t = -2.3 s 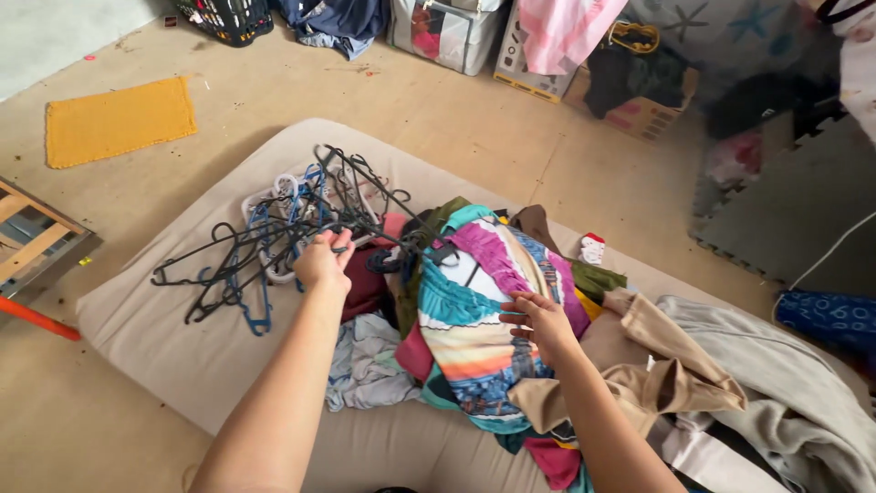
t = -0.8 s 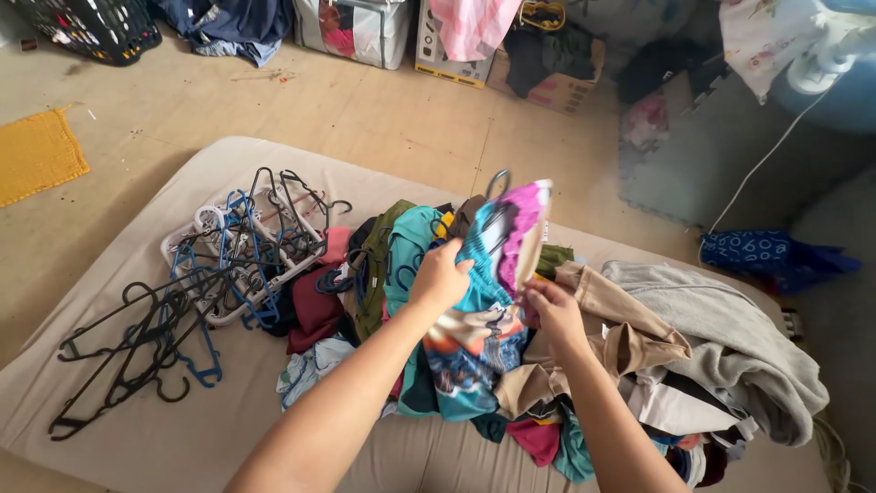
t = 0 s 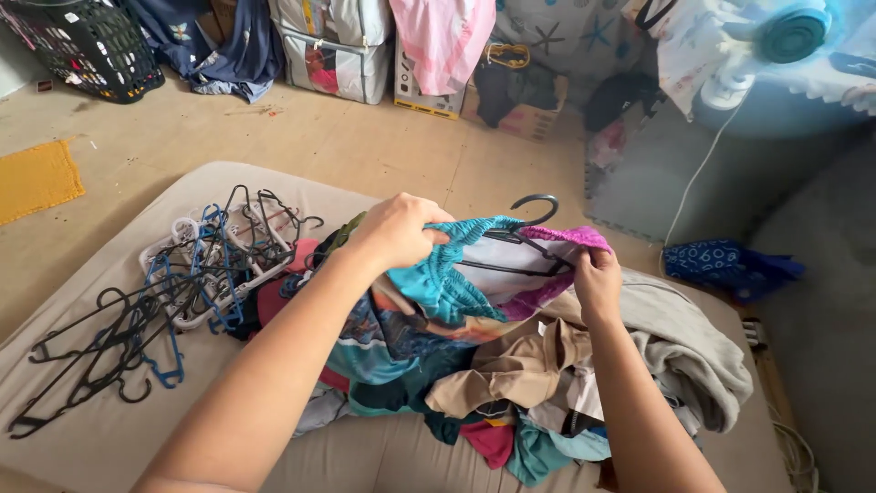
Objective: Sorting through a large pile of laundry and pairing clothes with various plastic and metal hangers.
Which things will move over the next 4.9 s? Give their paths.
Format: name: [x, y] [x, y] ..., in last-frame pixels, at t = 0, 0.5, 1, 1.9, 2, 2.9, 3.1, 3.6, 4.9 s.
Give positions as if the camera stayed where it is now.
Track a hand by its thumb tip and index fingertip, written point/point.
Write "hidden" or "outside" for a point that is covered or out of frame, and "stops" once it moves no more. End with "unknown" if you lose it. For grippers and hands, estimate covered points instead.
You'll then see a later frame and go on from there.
multicolored patterned shorts: [445, 285] [439, 285] [405, 285] [619, 284] [628, 307] [597, 345] stops
black notched plastic hanger: [509, 249] [511, 241] [543, 239] [705, 136] [718, 147] [554, 191] [489, 194] [333, 202] hidden
left hand: [443, 238]/[455, 224] [438, 219]/[447, 205] [411, 203]/[405, 198] [693, 192]/[691, 182] [725, 223]/[731, 210] [564, 226]/[547, 205] [510, 226]/[492, 215] [389, 244]/[335, 254] [360, 283]/[357, 283]
right hand: [583, 247]/[578, 245] [596, 265]/[576, 283] [654, 264]/[641, 286] [793, 240]/[742, 242] [800, 249]/[745, 254] [620, 251]/[600, 257] [553, 243]/[535, 248] [366, 284]/[362, 279] [386, 314]/[385, 314]

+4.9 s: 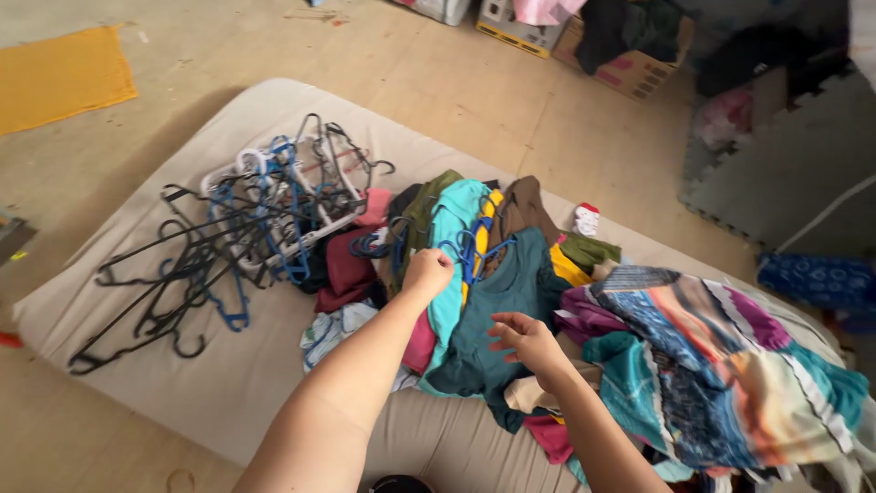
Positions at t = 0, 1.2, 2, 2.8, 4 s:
dark teal shirt: [500, 315] [545, 310] [577, 296] [659, 300] [731, 384]
blue plastic hanger: [482, 251] [642, 200] [621, 219] [665, 128] [476, 255]
left hand: [452, 264]/[447, 263] [581, 244]/[595, 228] [639, 245]/[628, 240] [674, 162]/[685, 165] [482, 248]/[485, 245]
right hand: [499, 324]/[491, 318] [749, 267]/[798, 236] [862, 288]/[839, 286] outside [563, 288]/[557, 276]

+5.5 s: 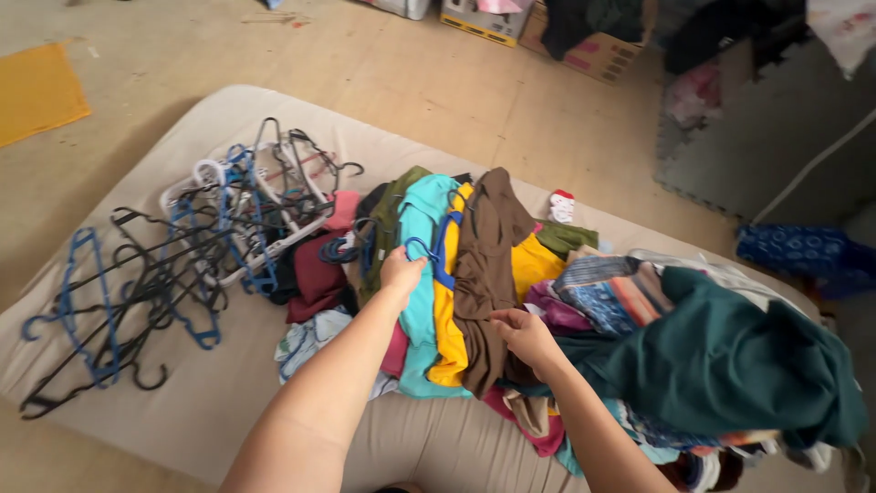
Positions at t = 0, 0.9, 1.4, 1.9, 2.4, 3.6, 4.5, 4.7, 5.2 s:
brown shirt: [490, 267] [491, 263] [502, 270] [516, 268] [638, 234] [632, 310] [657, 335] [651, 359] outside
black thin hanger: [465, 212] [465, 212] [475, 219] [530, 218] [711, 71] [707, 203] [603, 104] [636, 133] [708, 222]
left hand: [425, 259]/[406, 248] [428, 250]/[419, 234] [484, 261]/[485, 250] [516, 265]/[500, 250] [706, 154]/[695, 124] [773, 244]/[767, 231] [641, 210]/[652, 218] [665, 192]/[679, 205] [674, 246]/[684, 263]
right hand: [494, 323]/[491, 318] [484, 284]/[500, 266] [486, 291]/[491, 293] [500, 289]/[497, 284] [591, 251]/[595, 235] outside outside outside outside

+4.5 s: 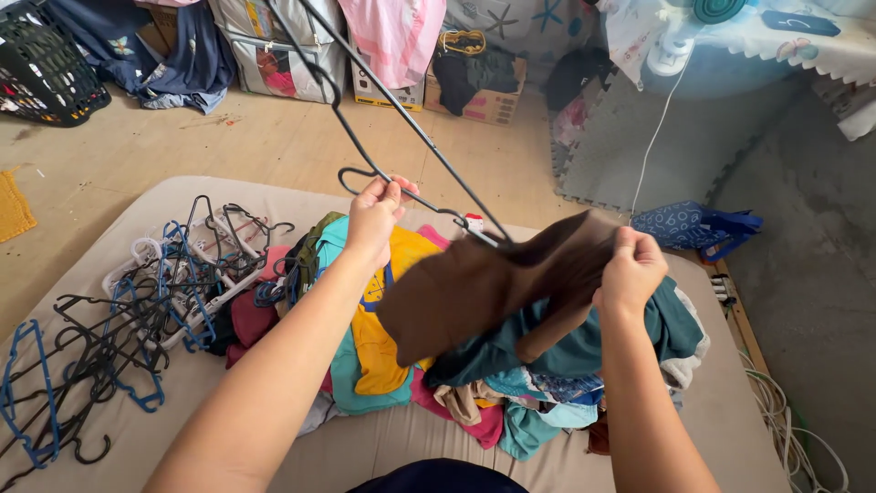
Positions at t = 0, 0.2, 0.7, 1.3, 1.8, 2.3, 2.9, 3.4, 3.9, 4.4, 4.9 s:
brown shirt: [500, 288] [499, 306] [666, 253] [604, 303] [611, 307] stops
black thin hanger: [383, 130] [406, 143] [484, 193] [453, 249] [338, 281] [155, 279] [142, 397] stops
yellow shirt with blue trim: [383, 315] [383, 315] [383, 315] [383, 315] [383, 315] [383, 315] [383, 315] [326, 242] [287, 234] [384, 275] [426, 280]
broken blue plastic hanger: [341, 276] [341, 276] [341, 276] [341, 276] [341, 276] [341, 276] [341, 276] [356, 250] [390, 209] [434, 241] [435, 262]
left hand: [399, 184]/[407, 187] [401, 169]/[412, 175] [437, 205]/[447, 215] [411, 252]/[420, 261] [291, 296]/[302, 293] [131, 305]/[146, 309] [329, 270]/[319, 268] [353, 245]/[353, 248] [375, 198]/[382, 200] [409, 222]/[416, 223] [384, 256]/[392, 258]
right hand: [635, 228]/[620, 234] [584, 230]/[576, 240] outside/[868, 169] [582, 300]/[595, 291] [378, 309]/[376, 298] [311, 324]/[312, 318] [352, 314]/[357, 309] [385, 310]/[387, 306] [462, 218]/[477, 186] [520, 238]/[515, 228] [567, 246]/[566, 249]

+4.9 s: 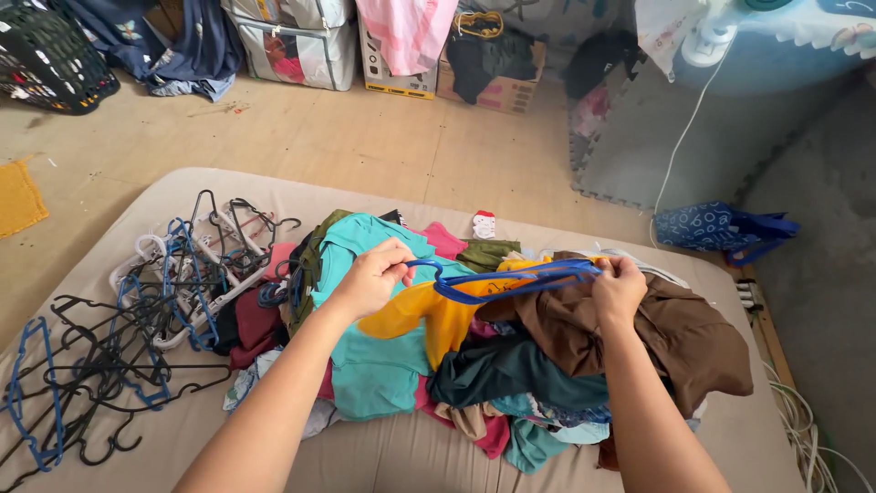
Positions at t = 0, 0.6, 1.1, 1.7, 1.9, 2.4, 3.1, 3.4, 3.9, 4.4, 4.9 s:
yellow shirt with blue trim: [452, 301] [480, 321] [549, 296] [508, 318] [502, 318] [523, 325] [507, 321] stops
broken blue plastic hanger: [458, 277] [529, 163] [446, 150] [525, 196] [526, 187] [465, 200] [342, 266] [179, 267] [86, 378] stops
turquoise T-shirt: [376, 329] [376, 329] [376, 329] [376, 329] [376, 329] [376, 329] [376, 329] [376, 329] [376, 329] [376, 329] [264, 262]
left hand: [404, 269]/[413, 272] [411, 182]/[415, 183] [395, 212]/[394, 209] [452, 239]/[452, 242] [447, 231]/[444, 234] [424, 230]/[423, 228] [278, 307]/[283, 302] [117, 339]/[125, 330] [235, 309]/[247, 306] [321, 309]/[305, 306] [325, 296]/[313, 285]
right hand: [600, 256]/[599, 259] [533, 280]/[532, 279] [710, 239]/[704, 242] [555, 305]/[565, 287] [549, 312]/[550, 301] [598, 317]/[598, 321] [427, 287]/[427, 283] [335, 308]/[336, 306] [335, 303]/[335, 302] [367, 316]/[367, 315] [391, 321]/[390, 319]

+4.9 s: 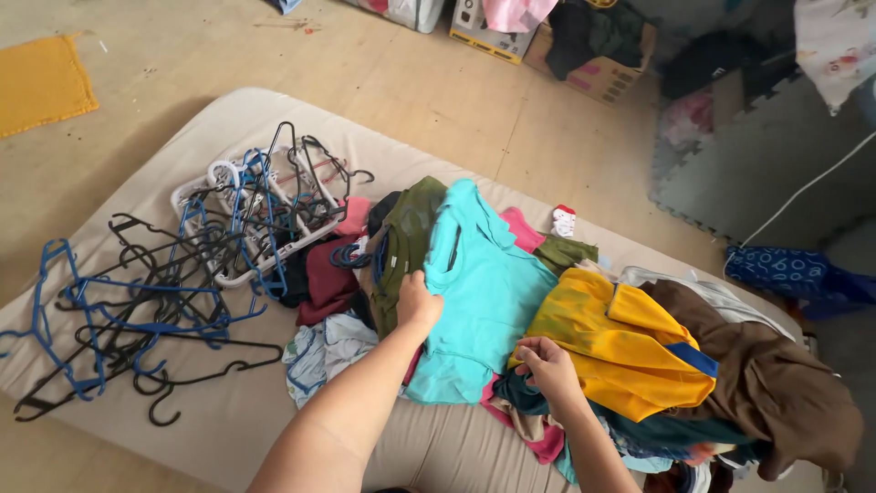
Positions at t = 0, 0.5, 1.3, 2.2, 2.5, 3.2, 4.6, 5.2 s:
turquoise T-shirt: [476, 294] [610, 364] outside hidden outside outside outside [755, 390]
black plastic hanger: [452, 246] [543, 225] [873, 325] [738, 372] [700, 352] [827, 316] [700, 279] [651, 303]
pink shirt: [413, 363] [413, 363] [413, 363] [542, 345] stops
left hand: [436, 293]/[422, 277] [511, 275]/[504, 264] [737, 327]/[749, 309] [640, 354]/[649, 347] [609, 341]/[622, 337] [832, 305]/[816, 290] [660, 250]/[663, 257] [622, 279]/[623, 283]
right hand: [523, 350]/[517, 345] [592, 356]/[583, 349] outside [845, 344]/[851, 344] [763, 344]/[728, 339] outside outside [730, 398]/[739, 392]

